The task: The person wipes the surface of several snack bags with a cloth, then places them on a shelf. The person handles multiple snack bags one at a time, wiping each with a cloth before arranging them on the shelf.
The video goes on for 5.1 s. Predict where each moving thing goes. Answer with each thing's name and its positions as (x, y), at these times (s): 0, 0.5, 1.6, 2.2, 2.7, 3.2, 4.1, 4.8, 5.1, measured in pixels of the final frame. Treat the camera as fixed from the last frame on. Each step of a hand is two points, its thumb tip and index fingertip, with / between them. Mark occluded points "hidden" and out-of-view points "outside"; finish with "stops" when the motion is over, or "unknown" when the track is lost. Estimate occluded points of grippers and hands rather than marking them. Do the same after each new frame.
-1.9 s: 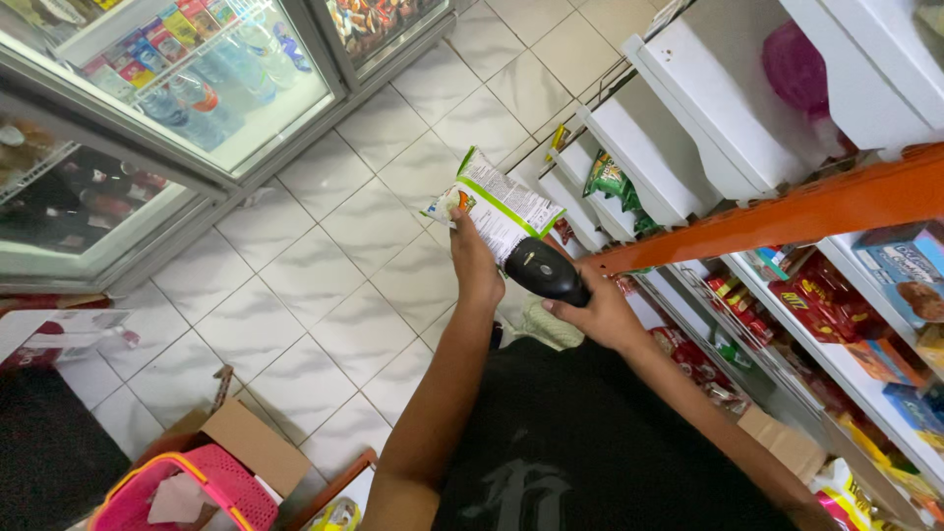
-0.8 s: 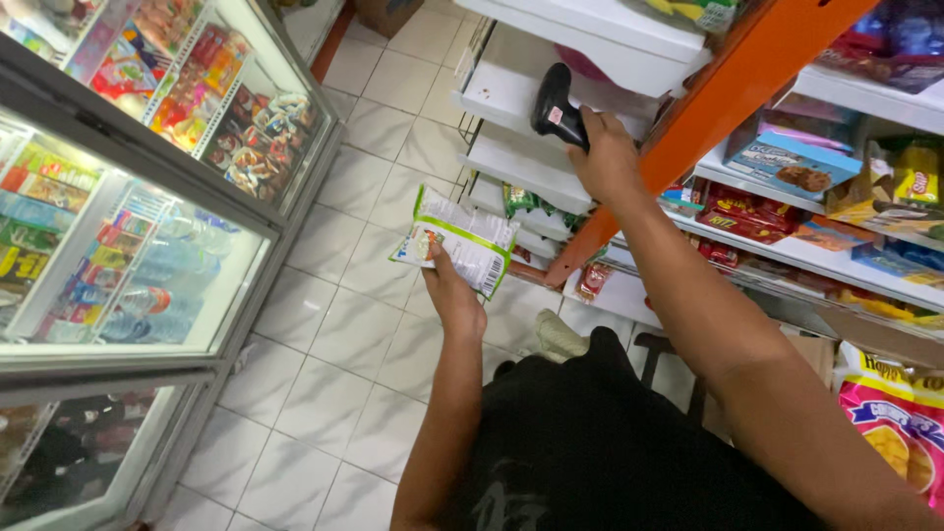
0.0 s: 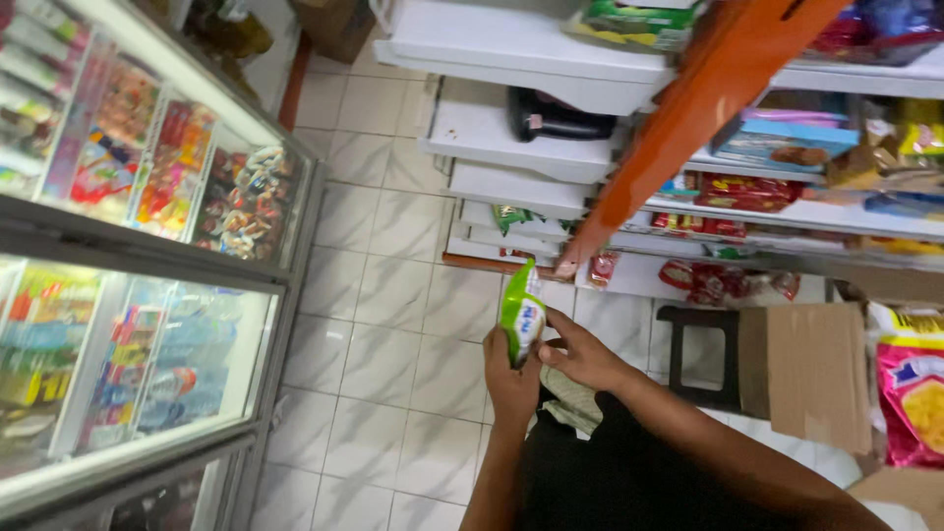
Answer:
green TicTac snack bag: (521, 313) (697, 395) outside outside outside outside (896, 382) (866, 363) (897, 365)
cardboard box of pink Happy Tos chip bags: (878, 386) (878, 386) (878, 386) (878, 386) (878, 386) (878, 386) outside outside outside
left hand: (535, 343)/(511, 321) (669, 378)/(654, 338) outside outside outside outside (904, 342)/(892, 339) (895, 337)/(872, 339) (930, 334)/(907, 337)
right hand: (538, 348)/(533, 306) (728, 399)/(708, 366) outside outside outside outside outside outside outside

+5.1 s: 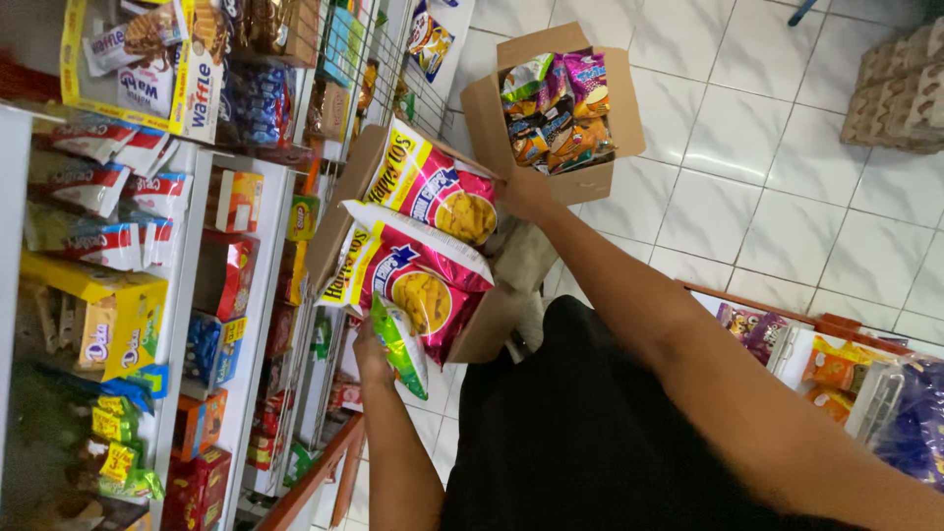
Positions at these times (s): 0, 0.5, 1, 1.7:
green TicTac snack bag: (400, 347) (416, 326) (353, 309) outside
cardboard box of pink Happy Tos chip bags: (423, 248) (442, 213) (434, 215) (434, 215)
left hand: (371, 311)/(381, 306) (360, 308)/(375, 306) (322, 328)/(307, 319) outside
right hand: (494, 179)/(494, 174) (505, 149)/(519, 123) (387, 309)/(376, 268) outside

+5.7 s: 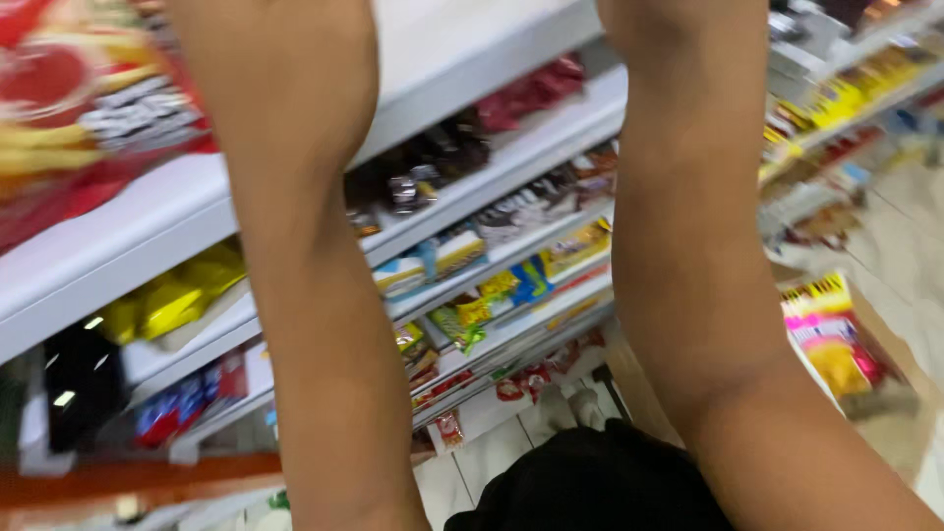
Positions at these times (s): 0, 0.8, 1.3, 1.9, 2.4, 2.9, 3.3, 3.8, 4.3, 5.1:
cardboard box of pink Happy Tos chip bags: (841, 354) (841, 354) (837, 363) (749, 337) (811, 331) outside outside outside stops
cardboard box of assorted snack bags: hidden (831, 336) (831, 336) (831, 336) (831, 336) (831, 336) (831, 336) (831, 336) (831, 336) (863, 402)
right hand: (630, 55)/(609, 62) outside outside (809, 346)/(815, 346) (874, 384)/(869, 382) outside outside outside (917, 460)/(922, 458) (907, 466)/(903, 470)

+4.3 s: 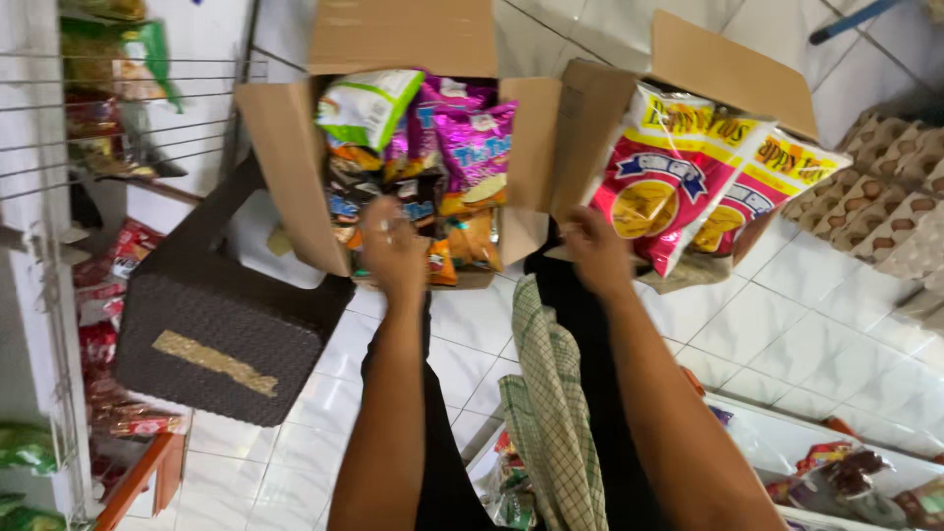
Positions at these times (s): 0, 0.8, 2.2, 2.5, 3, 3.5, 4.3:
cardboard box of pink Happy Tos chip bags: (690, 170) (690, 170) (690, 170) (690, 170) (690, 170) (690, 170) (486, 177)
cardboard box of assorted snack bags: (413, 170) (501, 195) outside outside outside stops
olive-brown wiping cloth: (693, 273) (693, 273) (693, 273) (693, 273) (693, 273) (693, 273) (540, 265)
left hand: (408, 216)/(396, 204) (422, 235)/(427, 236) outside outside (407, 489)/(386, 460) (438, 380)/(420, 365) (375, 280)/(374, 264)
right hand: (581, 233)/(587, 216) (579, 232)/(579, 230) outside outside/(289, 523) (455, 426)/(451, 408) (554, 271)/(554, 270) (558, 265)/(558, 233)

